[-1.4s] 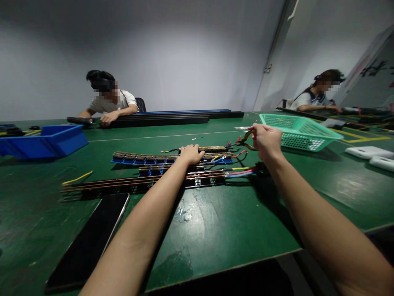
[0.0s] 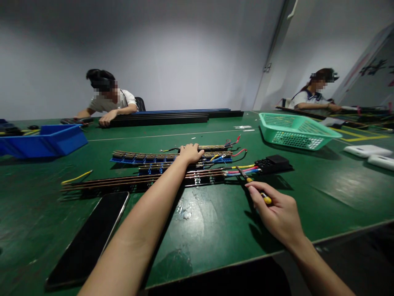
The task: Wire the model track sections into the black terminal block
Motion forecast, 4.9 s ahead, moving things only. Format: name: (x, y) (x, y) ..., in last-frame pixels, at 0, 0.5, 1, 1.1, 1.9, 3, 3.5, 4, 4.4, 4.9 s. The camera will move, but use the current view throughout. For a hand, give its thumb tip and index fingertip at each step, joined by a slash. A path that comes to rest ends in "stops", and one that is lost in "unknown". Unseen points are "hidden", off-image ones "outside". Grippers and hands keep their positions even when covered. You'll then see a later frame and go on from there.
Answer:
yellow and black pliers: (254, 186) (254, 189) (253, 189) (254, 189) (239, 188) (251, 205) (222, 157) (213, 170) (228, 157) (254, 136)
black terminal block with colored wires: (274, 164) (274, 164) (274, 164) (274, 164) (271, 150) (281, 166) stops
right hand: (251, 190)/(246, 189) (246, 190)/(242, 186) (246, 197)/(241, 185) (247, 198)/(239, 185) (228, 202)/(229, 192) (243, 212)/(238, 199) (221, 140)/(217, 152) (206, 173)/(203, 172) (224, 142)/(220, 152) (244, 135)/(246, 134)

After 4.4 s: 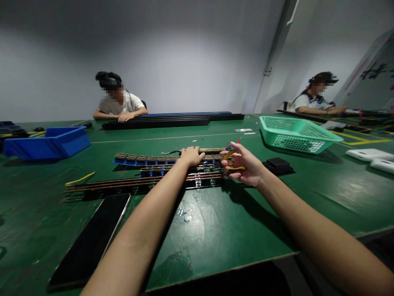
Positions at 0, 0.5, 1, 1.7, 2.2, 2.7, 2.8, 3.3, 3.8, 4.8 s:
yellow and black pliers: (229, 160) (254, 140) (252, 140) (255, 138) (240, 138) (237, 143) (240, 143) (252, 138) (259, 172) (270, 189)
right hand: (225, 145)/(221, 155) (245, 139)/(246, 138) (243, 138)/(242, 140) (252, 128)/(248, 133) (235, 140)/(235, 134) (230, 148)/(231, 141) (233, 145)/(235, 138) (244, 140)/(253, 122) (250, 176)/(257, 156) (266, 197)/(282, 176)

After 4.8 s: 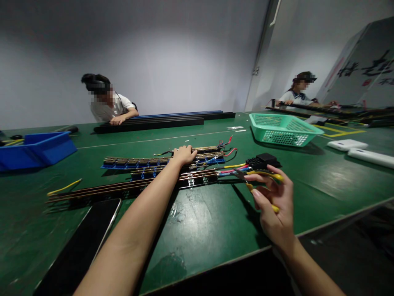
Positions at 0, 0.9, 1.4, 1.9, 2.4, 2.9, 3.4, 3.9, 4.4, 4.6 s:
yellow and black pliers: (257, 183) (228, 184) (242, 190) (244, 193) (233, 183) (212, 158) (205, 173) (229, 144) (238, 140) (234, 144)
black terminal block with colored wires: (263, 162) (261, 155) (266, 159) (273, 167) stops
right hand: (255, 190)/(267, 169) (238, 203)/(217, 186) (232, 197)/(237, 188) (252, 182)/(243, 182) (243, 182)/(227, 176) (206, 149)/(204, 154) (213, 180)/(195, 171) (225, 154)/(224, 136) (237, 147)/(234, 135) (233, 152)/(227, 140)

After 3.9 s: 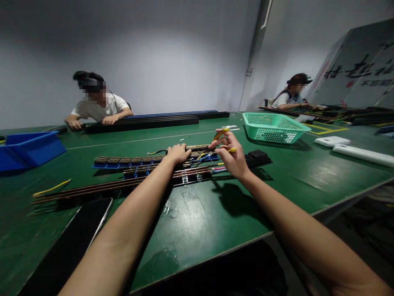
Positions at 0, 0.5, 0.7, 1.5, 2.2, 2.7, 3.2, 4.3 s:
yellow and black pliers: (220, 141) (230, 137) (226, 141) (232, 133) (217, 148) (222, 141) (222, 144) (227, 145)
right hand: (217, 150)/(216, 133) (229, 143)/(226, 132) (226, 148)/(220, 138) (228, 138)/(228, 125) (222, 152)/(212, 145) (218, 142)/(218, 140) (224, 138)/(224, 129) (233, 132)/(225, 139)

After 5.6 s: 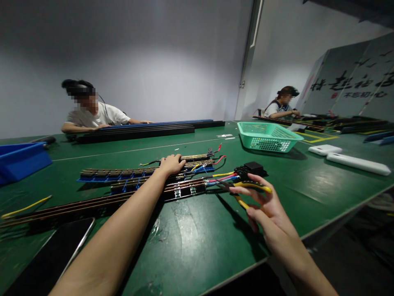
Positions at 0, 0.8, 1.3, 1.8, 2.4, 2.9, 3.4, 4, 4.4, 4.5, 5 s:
yellow and black pliers: (244, 192) (220, 198) (233, 201) (217, 209) (203, 152) (185, 186) (212, 154) (222, 148) (210, 166) (211, 164) (233, 142)
right hand: (245, 206)/(250, 176) (230, 214)/(212, 197) (235, 187)/(230, 191) (211, 231)/(205, 196) (199, 155)/(198, 147) (187, 193)/(175, 185) (211, 154)/(211, 144) (219, 154)/(216, 143) (212, 172)/(203, 161) (212, 170)/(204, 159) (228, 144)/(231, 135)

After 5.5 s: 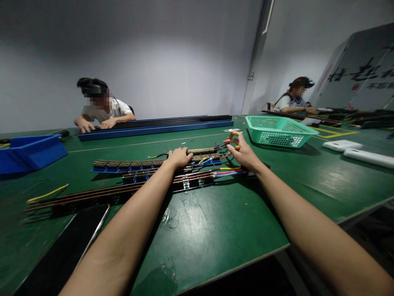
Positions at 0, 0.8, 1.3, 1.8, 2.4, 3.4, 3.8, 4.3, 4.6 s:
yellow and black pliers: (233, 140) (220, 154) (237, 147) (234, 142) (254, 161) (233, 184) (230, 184) (231, 186) (236, 193)
black terminal block with colored wires: (263, 166) (263, 166) (263, 166) (263, 166) (263, 166) (259, 160) (257, 153) (260, 159) (260, 160)
right hand: (226, 146)/(229, 133) (227, 160)/(216, 152) (235, 137)/(234, 141) (231, 150)/(230, 137) (250, 167)/(251, 144) (235, 207)/(216, 192) (234, 210)/(212, 201) (219, 210)/(218, 203) (225, 195)/(230, 204)

